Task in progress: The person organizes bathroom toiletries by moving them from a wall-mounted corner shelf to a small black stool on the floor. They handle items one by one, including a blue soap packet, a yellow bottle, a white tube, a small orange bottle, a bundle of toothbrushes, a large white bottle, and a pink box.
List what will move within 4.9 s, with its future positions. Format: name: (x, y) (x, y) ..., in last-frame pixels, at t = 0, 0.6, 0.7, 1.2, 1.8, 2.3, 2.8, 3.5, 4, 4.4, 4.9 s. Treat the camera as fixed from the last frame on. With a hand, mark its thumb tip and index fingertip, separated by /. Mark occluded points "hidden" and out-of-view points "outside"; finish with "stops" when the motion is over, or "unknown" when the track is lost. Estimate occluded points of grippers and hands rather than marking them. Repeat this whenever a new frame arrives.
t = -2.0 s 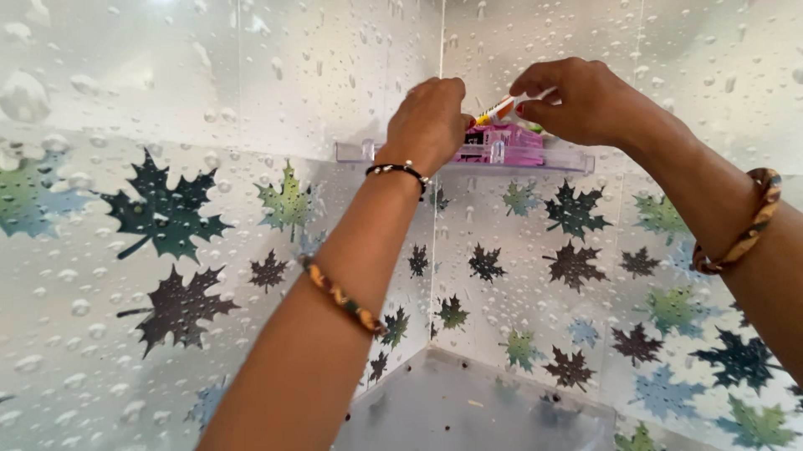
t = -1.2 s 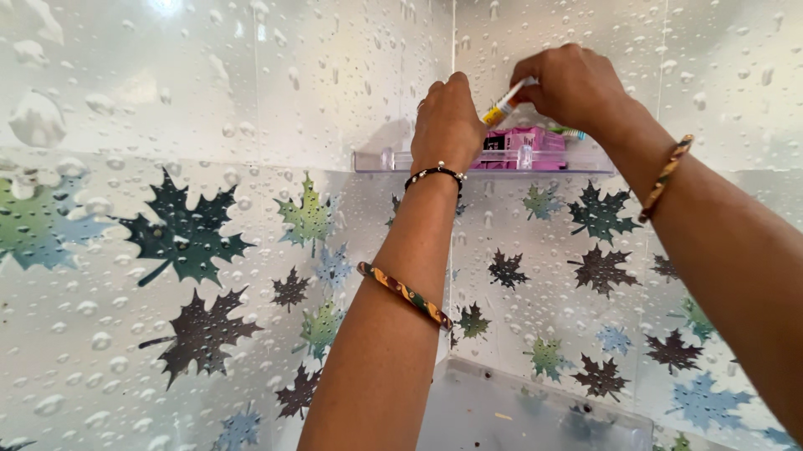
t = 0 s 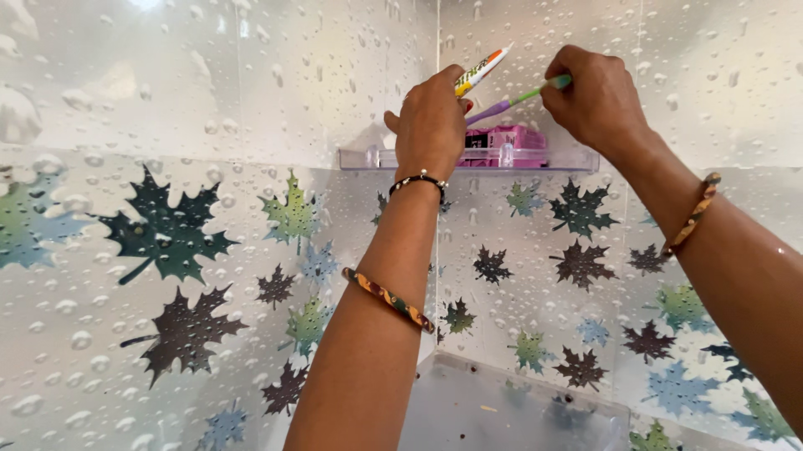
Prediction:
white and orange toothpaste tube: (469, 80) (506, 67) (522, 61) (653, 69) (751, 214) outside outside outside outside outside outside
left hand: (458, 103)/(464, 75) (510, 77)/(515, 50) (525, 69)/(541, 40) (640, 87)/(664, 34) (752, 214)/(764, 164) outside outside outside outside outside outside
right hand: (547, 87)/(553, 76) (554, 73)/(539, 69) (583, 60)/(564, 54) (744, 58)/(728, 58) outside outside unknown

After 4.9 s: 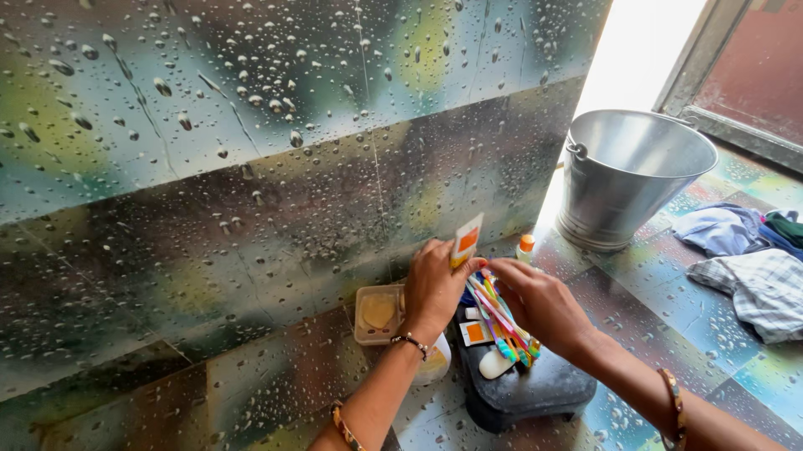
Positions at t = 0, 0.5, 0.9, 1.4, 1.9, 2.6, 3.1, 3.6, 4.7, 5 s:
white and orange toothpaste tube: hidden (496, 325) (504, 318) (521, 320) (523, 327) (540, 308) (543, 307) (601, 345) stops
left hand: (482, 261)/(466, 249) (482, 290)/(469, 291) (487, 291)/(474, 292) (484, 289)/(472, 289) (470, 260)/(473, 268) (479, 294)/(481, 286) (486, 292)/(480, 278) (477, 276)/(474, 267) (465, 259)/(460, 246) (462, 251)/(457, 237)
right hand: (499, 286)/(487, 265) (514, 327)/(499, 302) (512, 333)/(506, 323) (510, 317)/(501, 307) (496, 299)/(497, 276) (533, 310)/(540, 303) (532, 310)/(528, 298) (535, 296)/(531, 284) (530, 276)/(520, 274) (530, 273)/(523, 261)

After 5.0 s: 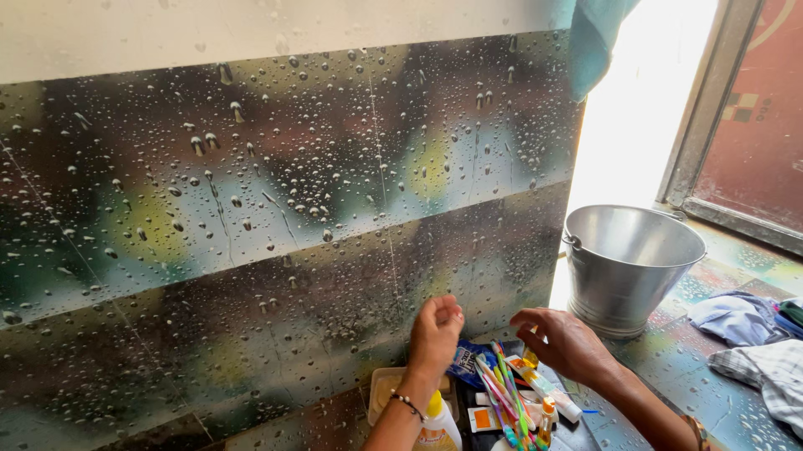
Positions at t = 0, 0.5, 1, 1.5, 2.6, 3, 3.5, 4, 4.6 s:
left hand: (458, 314)/(454, 301) (472, 273)/(471, 255) (525, 252)/(518, 224) (517, 251)/(508, 222) (508, 264)/(503, 234) (462, 236)/(450, 193) (419, 170)/(411, 127) outside unknown
right hand: (521, 335)/(515, 324) (544, 275)/(537, 263) (552, 269)/(537, 246) (552, 268)/(537, 246) (544, 284)/(530, 260) (485, 230)/(477, 207) (444, 169)/(435, 147) outside unknown

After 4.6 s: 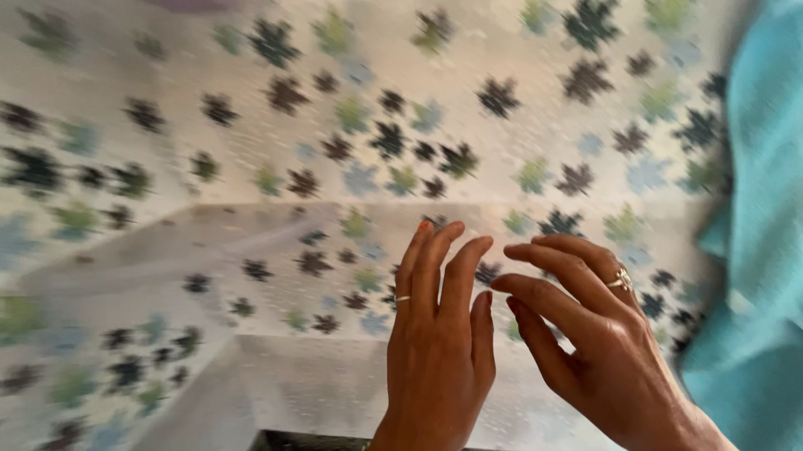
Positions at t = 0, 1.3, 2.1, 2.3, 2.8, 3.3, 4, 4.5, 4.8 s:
pink soap box pack: hidden outside outside outside outside outside (373, 60) (549, 209) (648, 330)
left hand: (483, 296)/(484, 245) outside outside outside outside outside (328, 116)/outside (512, 284)/(444, 133) (614, 405)/(569, 265)
right hand: (514, 306)/(500, 280) outside outside outside outside outside outside/(388, 10) (579, 170)/(582, 158) (699, 321)/(693, 285)

